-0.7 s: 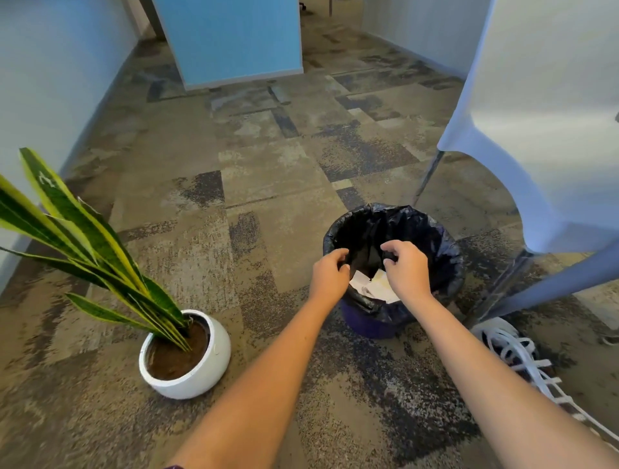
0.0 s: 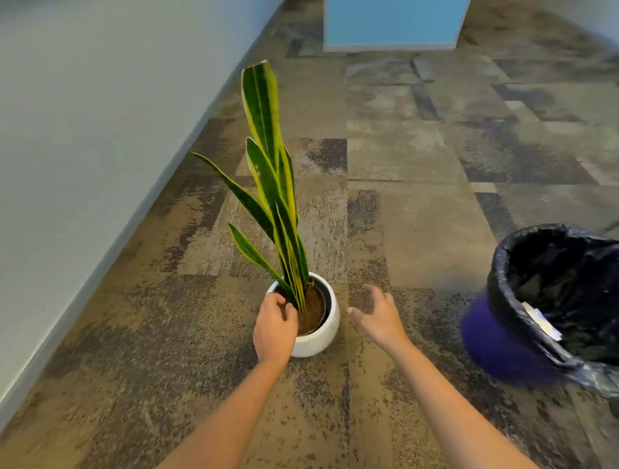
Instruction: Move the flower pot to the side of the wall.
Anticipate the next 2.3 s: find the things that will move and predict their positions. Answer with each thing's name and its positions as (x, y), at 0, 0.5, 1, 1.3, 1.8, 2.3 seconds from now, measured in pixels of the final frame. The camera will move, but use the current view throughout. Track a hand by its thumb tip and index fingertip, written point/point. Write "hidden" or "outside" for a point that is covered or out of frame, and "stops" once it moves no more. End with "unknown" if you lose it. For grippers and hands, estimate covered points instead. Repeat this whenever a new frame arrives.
snake plant in white pot: (303, 308) (294, 307) (270, 313) (198, 316) (90, 330) (51, 336)
left hand: (287, 304)/(282, 302) (278, 324)/(268, 304) (251, 331)/(239, 312) (183, 335)/(174, 318) (72, 352)/(68, 336) (32, 361)/(31, 345)
right hand: (346, 306)/(362, 285) (314, 329)/(320, 296) (292, 338)/(306, 306) (228, 334)/(236, 303) (125, 340)/(137, 309) (90, 347)/(103, 313)

